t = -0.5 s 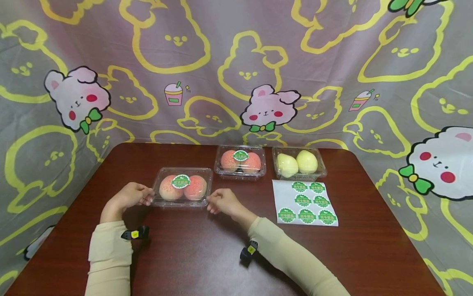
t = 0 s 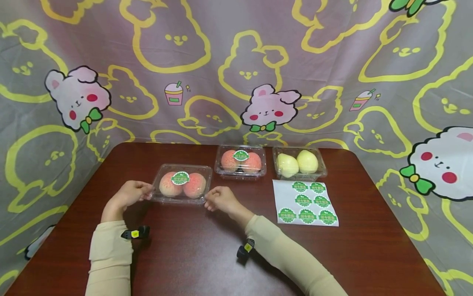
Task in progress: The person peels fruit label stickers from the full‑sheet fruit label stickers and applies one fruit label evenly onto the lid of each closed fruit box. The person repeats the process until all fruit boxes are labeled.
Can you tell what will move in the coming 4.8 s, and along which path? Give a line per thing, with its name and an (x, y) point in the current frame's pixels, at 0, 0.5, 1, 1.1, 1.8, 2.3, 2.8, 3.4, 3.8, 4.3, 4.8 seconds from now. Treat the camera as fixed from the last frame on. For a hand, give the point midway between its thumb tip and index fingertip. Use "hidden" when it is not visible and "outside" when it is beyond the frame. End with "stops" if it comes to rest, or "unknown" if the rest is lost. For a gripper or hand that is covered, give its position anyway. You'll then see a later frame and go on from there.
clear labeled box of peaches: (182, 184) (182, 180) (182, 180) (182, 180) (184, 177) (183, 175) (185, 169) (186, 165) (188, 162) stops
left hand: (150, 190) (151, 185) (150, 190) (151, 190) (154, 185) (154, 183) (156, 176) (158, 170) (160, 167) (159, 165) (156, 172)
right hand: (204, 198) (205, 193) (204, 196) (204, 196) (205, 193) (206, 194) (212, 196) (222, 193) (231, 189) (243, 181) (251, 176)

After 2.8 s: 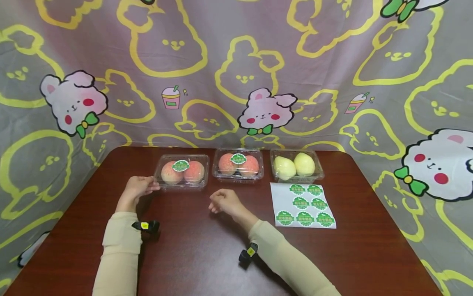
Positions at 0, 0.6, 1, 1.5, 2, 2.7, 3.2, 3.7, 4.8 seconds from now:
left hand: (153, 180) (155, 174) (157, 170) (156, 169) (153, 175) (197, 191) (232, 207) (257, 216) (278, 222)
right hand: (209, 199) (220, 196) (228, 191) (241, 183) (249, 179) (262, 174) (271, 173) (279, 174) (284, 171)

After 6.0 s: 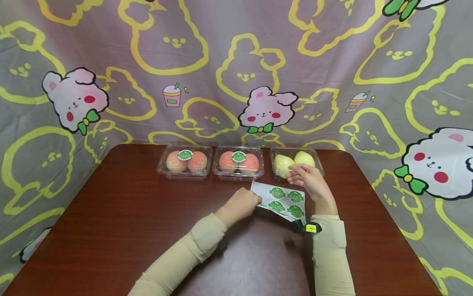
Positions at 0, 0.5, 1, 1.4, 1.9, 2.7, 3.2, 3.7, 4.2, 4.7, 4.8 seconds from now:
white sheet of green fruit labels: (280, 203) (267, 203) (248, 204) (233, 202) (217, 202) (189, 204) (184, 204) stops
left hand: (254, 205) (241, 204) (219, 202) (204, 203) (189, 205) (171, 213) (168, 208) (190, 198) (204, 193) (214, 189) (215, 189)
right hand: (290, 168) (289, 168) (292, 169) (291, 169) (293, 168) (294, 169) (303, 169) (311, 169) (318, 169) (327, 171) (328, 172)

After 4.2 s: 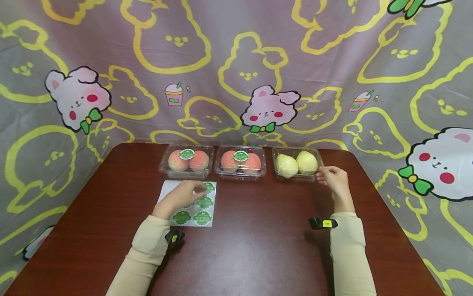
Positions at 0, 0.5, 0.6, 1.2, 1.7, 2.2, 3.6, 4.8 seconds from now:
clear box of yellow pears: (299, 164) (299, 164) (299, 164) (298, 163) (298, 164) (300, 168) (301, 176) (299, 184)
left hand: (205, 192) (216, 188) (217, 188) (222, 189) (227, 191) (235, 194) (276, 185) (273, 189)
right hand: (320, 169) (330, 171) (330, 172) (326, 172) (325, 173) (326, 177) (327, 178) (324, 183)

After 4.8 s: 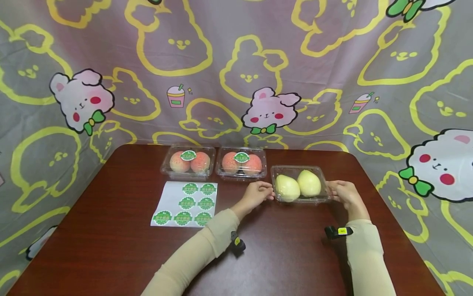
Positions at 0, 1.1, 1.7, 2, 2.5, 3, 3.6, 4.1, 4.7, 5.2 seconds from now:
clear box of yellow pears: (299, 185) (299, 189) (298, 195) (297, 196) (293, 199) (289, 199) (281, 200) (275, 200) (268, 201) (260, 201)
left hand: (273, 190) (273, 192) (271, 199) (269, 201) (265, 203) (261, 203) (252, 204) (245, 203) (238, 203) (230, 203)
right hand: (325, 184) (324, 188) (323, 194) (321, 195) (319, 197) (316, 199) (309, 201) (303, 201) (295, 201) (288, 200)

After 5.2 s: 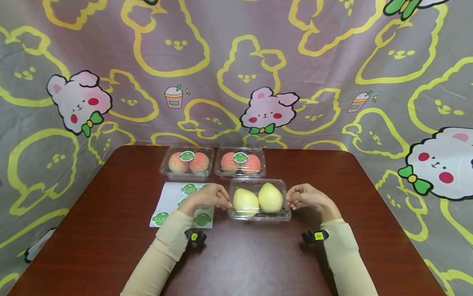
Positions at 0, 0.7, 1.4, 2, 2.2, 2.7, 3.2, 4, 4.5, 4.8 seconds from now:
white sheet of green fruit labels: (185, 205) (185, 205) (185, 205) (185, 205) (185, 205) (185, 205) (185, 204) (185, 206) (182, 208) (181, 213)
clear box of yellow pears: (259, 201) (250, 200) stops
left hand: (229, 204) (219, 204) (215, 204) (208, 198) (201, 195) (184, 192) (169, 194) (166, 200) (164, 199) (163, 197)
right hand: (287, 200) (279, 200) (275, 200) (274, 200) (274, 200) (274, 200) (276, 198) stops

